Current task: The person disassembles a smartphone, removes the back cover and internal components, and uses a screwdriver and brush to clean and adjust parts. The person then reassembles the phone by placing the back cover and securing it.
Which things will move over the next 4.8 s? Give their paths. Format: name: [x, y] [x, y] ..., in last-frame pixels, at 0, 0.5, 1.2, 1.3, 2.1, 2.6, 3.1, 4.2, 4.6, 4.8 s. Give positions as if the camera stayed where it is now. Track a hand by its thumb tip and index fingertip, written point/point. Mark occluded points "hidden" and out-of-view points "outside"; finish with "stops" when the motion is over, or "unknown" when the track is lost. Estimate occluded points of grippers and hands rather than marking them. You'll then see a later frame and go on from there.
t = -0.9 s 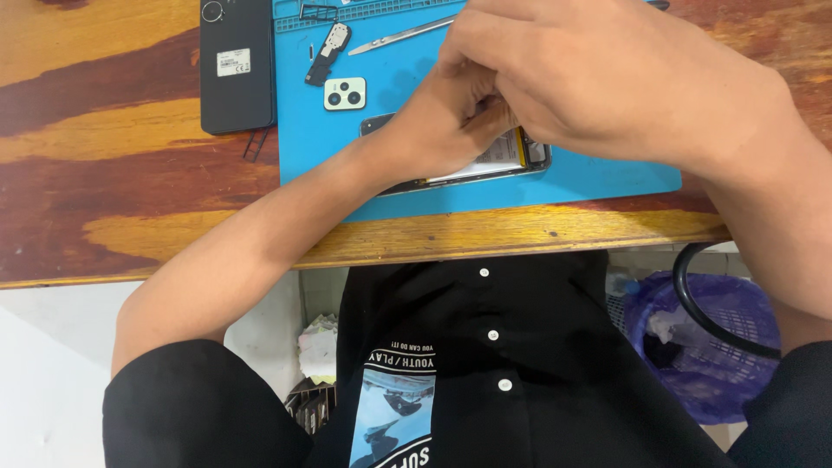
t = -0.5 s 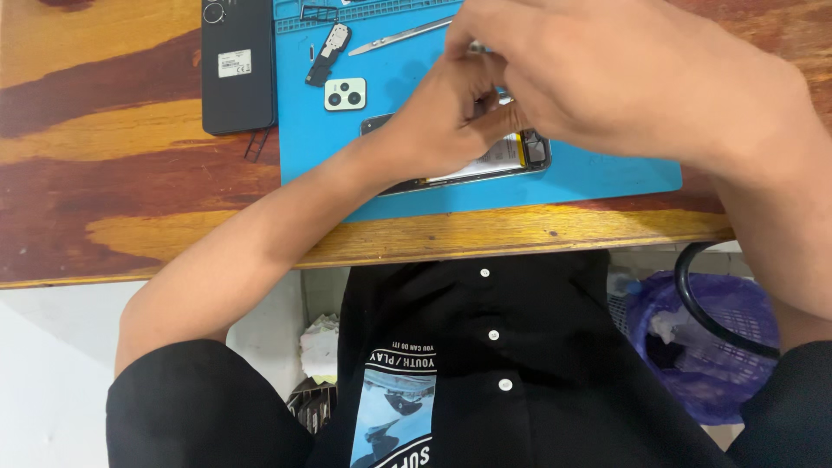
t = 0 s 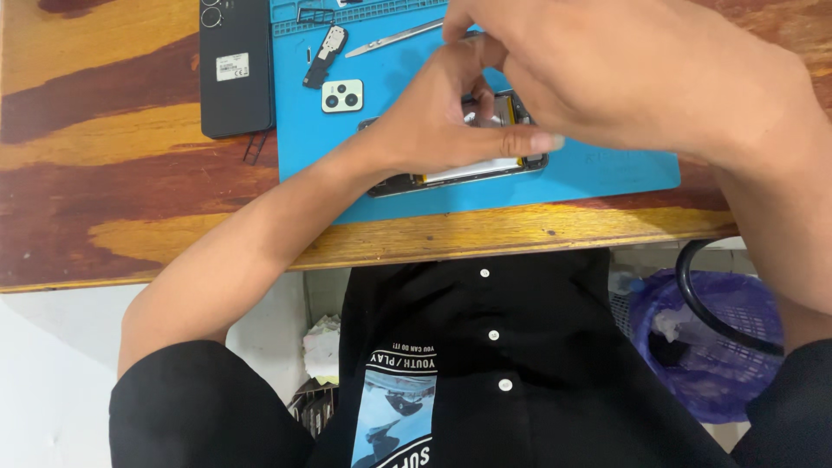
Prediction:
small precision screwdriver: hidden hidden hidden hidden [475, 82] hidden hidden [488, 113] [484, 109] [491, 103]
left hand: [547, 145]/[543, 46] [543, 163]/[536, 59] [549, 151]/[532, 70] [544, 149]/[528, 65] [505, 186]/[491, 126] [531, 166]/[520, 136] [529, 168]/[528, 138] [519, 154]/[512, 106] [519, 150]/[514, 119] [536, 149]/[519, 129]
right hand: [499, 62]/[474, 29] [499, 64]/[463, 46] [495, 65]/[452, 39] [495, 69]/[455, 38] [491, 81]/[436, 69] [496, 81]/[431, 72] [505, 81]/[437, 67] [505, 106]/[439, 86] [508, 107]/[446, 93] [515, 100]/[455, 87]

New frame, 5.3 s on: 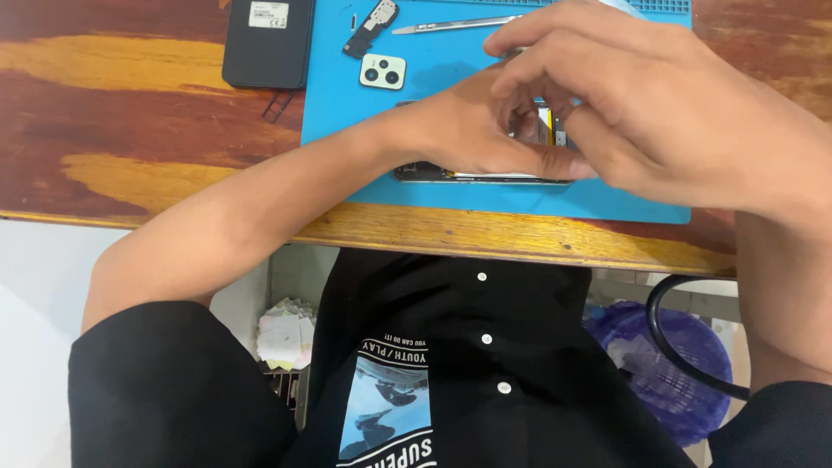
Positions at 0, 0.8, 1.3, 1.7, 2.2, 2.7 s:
left hand: [579, 175]/[574, 145] [586, 184]/[550, 140] [586, 172]/[578, 143] [587, 172]/[575, 148] [587, 168]/[584, 138] [594, 175]/[599, 133]
right hand: [582, 107]/[519, 84] [598, 101]/[514, 81] [605, 91]/[519, 73] [596, 96]/[514, 71] [597, 100]/[520, 70] [602, 108]/[524, 76]

